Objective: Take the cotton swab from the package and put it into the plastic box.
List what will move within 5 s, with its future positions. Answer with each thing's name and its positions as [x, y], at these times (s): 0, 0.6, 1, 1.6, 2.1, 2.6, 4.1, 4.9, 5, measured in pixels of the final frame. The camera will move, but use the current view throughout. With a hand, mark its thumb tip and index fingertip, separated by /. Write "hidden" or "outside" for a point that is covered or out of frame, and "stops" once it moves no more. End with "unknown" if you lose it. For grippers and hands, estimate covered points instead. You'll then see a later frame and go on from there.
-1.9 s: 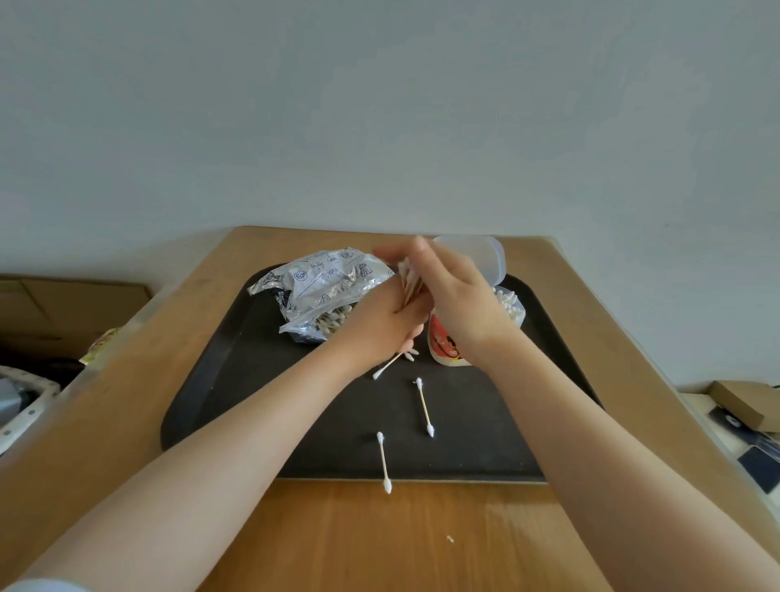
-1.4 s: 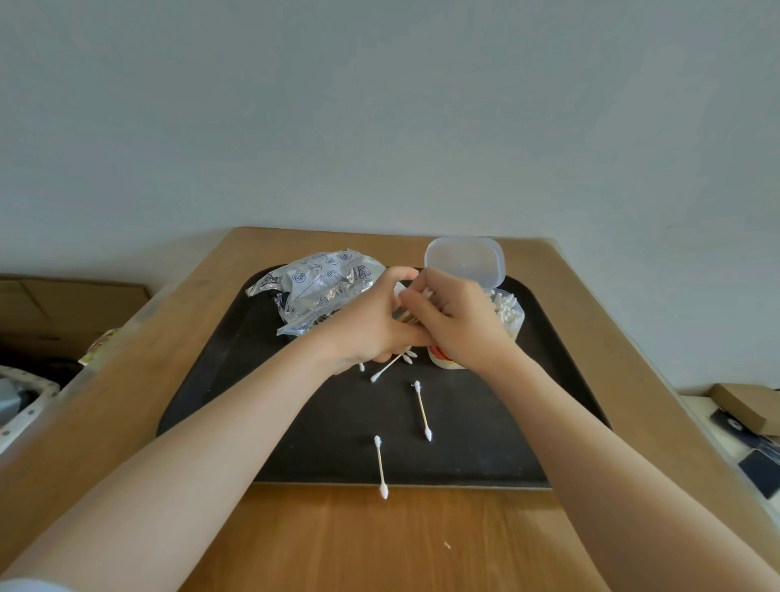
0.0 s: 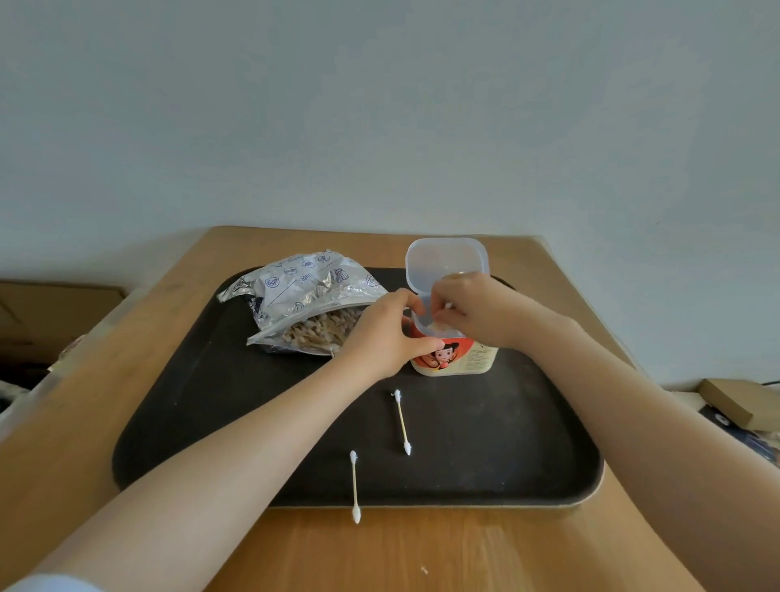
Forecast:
bunch of cotton swabs: hidden hidden hidden hidden [356, 333] [378, 330] [370, 333] [382, 307] [383, 305]
left hand: [439, 339]/[422, 312] [384, 313]/[391, 298] [301, 330]/[317, 323] [303, 331]/[329, 266] [309, 334]/[341, 287] [383, 346]/[394, 301] [382, 344]/[363, 365] [394, 302]/[404, 335] [402, 303]/[400, 341]
right hand: [439, 303]/[439, 318] [432, 330]/[425, 307] [377, 394]/[356, 382] [345, 345]/[346, 327] [381, 338]/[380, 340] [374, 336]/[376, 329] [389, 310]/[376, 334] [406, 275]/[370, 272] [406, 276]/[368, 274]

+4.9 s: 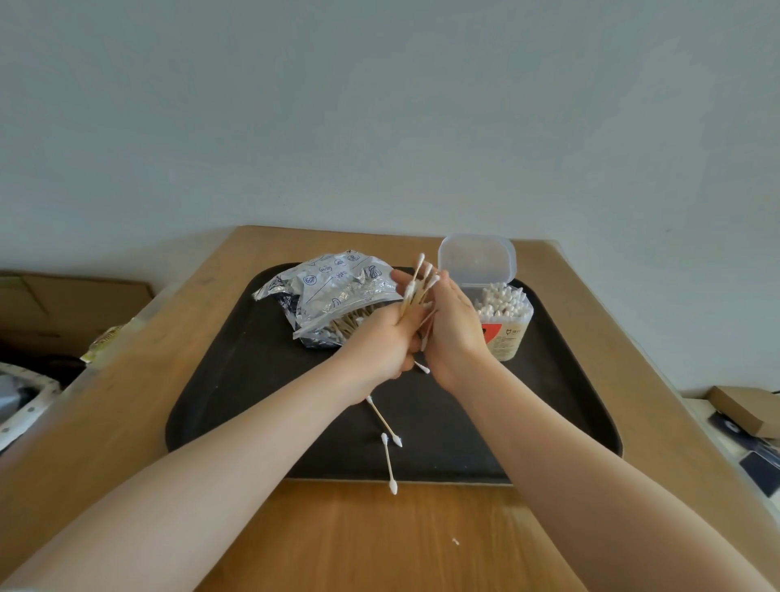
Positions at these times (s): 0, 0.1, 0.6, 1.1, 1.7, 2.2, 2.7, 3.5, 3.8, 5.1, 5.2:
bunch of cotton swabs: [414, 299] [416, 296] [418, 314] [418, 316] [428, 320] [443, 299] [482, 260] hidden hidden hidden hidden
single cotton swab: [384, 421] [384, 421] [384, 421] [384, 421] [384, 421] [384, 421] [384, 421] [384, 421] [384, 421] [403, 427] [402, 424]
single cotton swab: [449, 366] [449, 366] [449, 366] [449, 366] [449, 366] [449, 366] [449, 366] [449, 366] [449, 366] [420, 398] [422, 387]
left hand: [426, 294]/[434, 326] [434, 295]/[431, 330] [422, 334]/[415, 349] [419, 336]/[425, 344] [438, 291]/[440, 315] [431, 279]/[448, 304] [467, 260]/[455, 266] [463, 322]/[457, 282] [396, 358]/[409, 360] [381, 402]/[392, 396] [374, 400]/[391, 394]
right hand: [436, 270]/[404, 265] [436, 270]/[402, 267] [454, 257]/[403, 260] [418, 274]/[410, 298] [429, 279]/[443, 305] [445, 270]/[455, 281] [495, 250]/[490, 249] [446, 316]/[478, 329] [444, 327]/[447, 326] [437, 393]/[435, 383] [434, 391]/[435, 382]

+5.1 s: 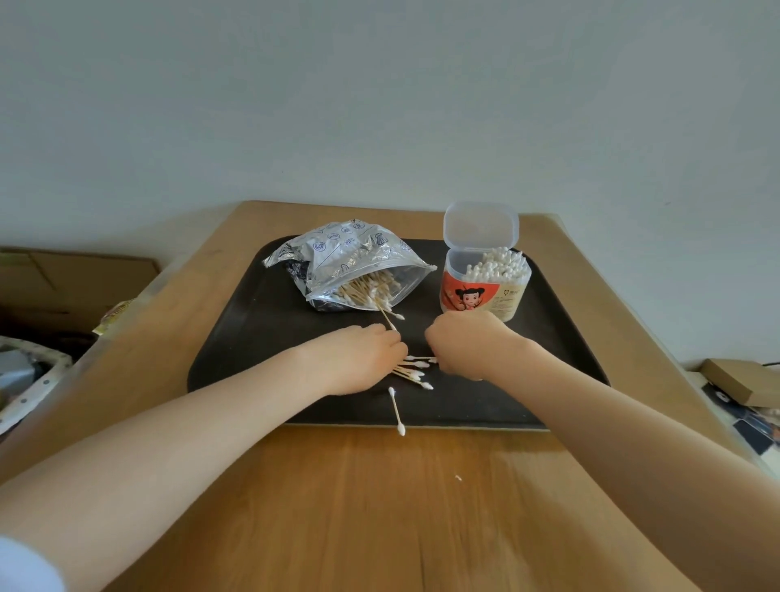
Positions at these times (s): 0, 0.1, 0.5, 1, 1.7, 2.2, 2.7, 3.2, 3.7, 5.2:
crinkled plastic swab package: [351, 265] [351, 265] [351, 265] [351, 265] [351, 265] [351, 265] [351, 265] [351, 265] [351, 265] [349, 245]
bunch of cotton swabs: [403, 370] [403, 368] [365, 314] [335, 283] [371, 256] [366, 237] [408, 242] [429, 261] [482, 222] hidden
single cotton swab: [396, 411] [396, 411] [397, 411] [394, 330] hidden hidden hidden hidden hidden hidden
single cotton swab: [424, 359] [426, 348] [375, 392] [391, 339] hidden hidden hidden hidden hidden hidden
left hand: [387, 361]/[398, 357] [381, 359]/[397, 355] [359, 323]/[354, 336] [341, 280]/[352, 292] [374, 251]/[391, 265] [369, 223]/[394, 223] [415, 245]/[430, 268] [439, 262]/[436, 282] [460, 243]/[454, 239] [308, 274]/[341, 237]
right hand: [441, 354]/[438, 345] [438, 351]/[439, 344] [395, 385]/[372, 395] [406, 336]/[401, 335] [393, 282]/[389, 291] [429, 257]/[395, 271] [441, 206]/[407, 199] [434, 247]/[417, 250] [498, 206]/[489, 206] [371, 287]/[366, 285]

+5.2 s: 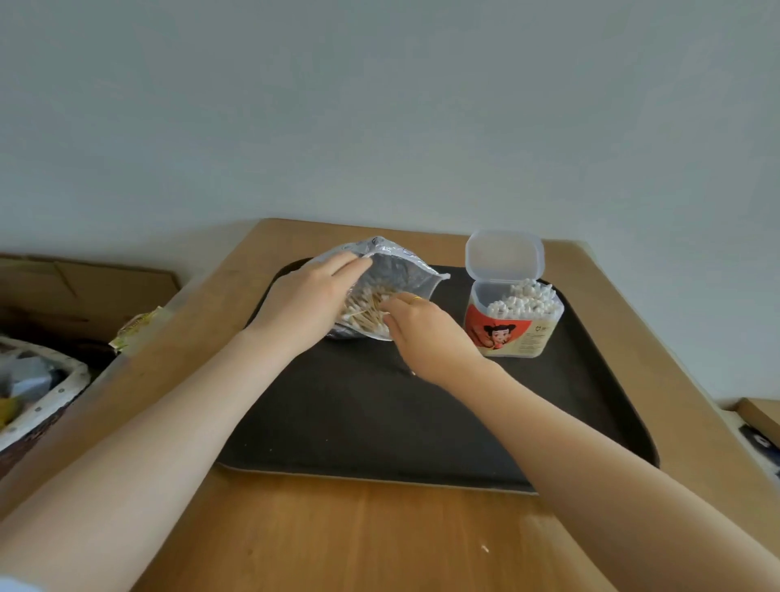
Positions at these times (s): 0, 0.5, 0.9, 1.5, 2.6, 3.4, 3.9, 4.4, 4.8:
bunch of cotton swabs: hidden hidden [389, 314] [443, 325] [453, 352] [455, 377] [420, 285] [446, 324] [466, 325]
left hand: [326, 304]/[362, 267] [351, 317]/[365, 249] [338, 314]/[354, 249] [453, 337]/[458, 301] [470, 356]/[461, 378] [483, 391]/[470, 402] [442, 269]/[482, 282] [463, 339]/[458, 361] [491, 331]/[477, 359]
right hand: [391, 320]/[386, 317] [377, 332]/[374, 312] [423, 323]/[412, 308] [451, 331]/[453, 323] [456, 301]/[455, 328] [430, 313]/[408, 309] [484, 289]/[435, 292] [422, 277]/[412, 285] [453, 290]/[468, 308]

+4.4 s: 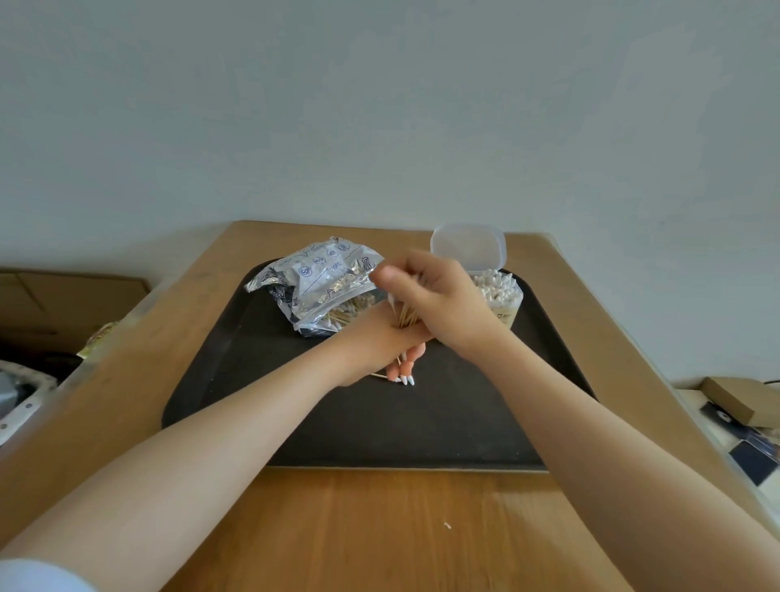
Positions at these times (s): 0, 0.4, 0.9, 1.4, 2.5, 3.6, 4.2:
bunch of cotton swabs: [406, 314] [425, 314] [432, 297] [438, 265] hidden hidden hidden
left hand: [425, 328]/[418, 349] [446, 318]/[435, 345] [415, 260]/[432, 290] [420, 253]/[434, 251] [468, 312]/[450, 282] [309, 304]/[331, 233] [283, 303]/[320, 248]
right hand: [379, 269]/[372, 277] [414, 281]/[427, 297] [448, 257]/[449, 279] [435, 260]/[439, 257] [443, 290]/[457, 309] [305, 310]/[348, 277] [329, 310]/[326, 294]

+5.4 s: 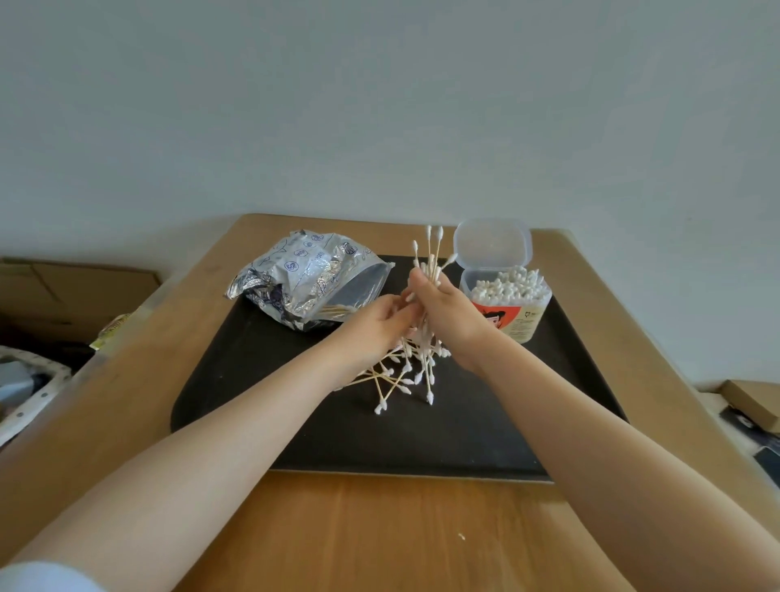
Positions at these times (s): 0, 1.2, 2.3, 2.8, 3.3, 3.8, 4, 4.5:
bunch of cotton swabs: [428, 299] [428, 301] [412, 285] [416, 288] [384, 260] [423, 268] [433, 286] [431, 287]
left hand: [426, 297]/[426, 314] [430, 299]/[446, 312] [424, 291]/[424, 312] [433, 296]/[435, 320] [394, 227]/[424, 270] [447, 265]/[449, 295] [425, 308]/[424, 325] [408, 248]/[426, 280]
right hand: [411, 265]/[401, 287] [426, 263]/[402, 267] [452, 256]/[427, 253] [429, 277]/[413, 289] [460, 251]/[433, 246] [466, 226]/[422, 224] [405, 269]/[407, 262] [440, 256]/[442, 269]

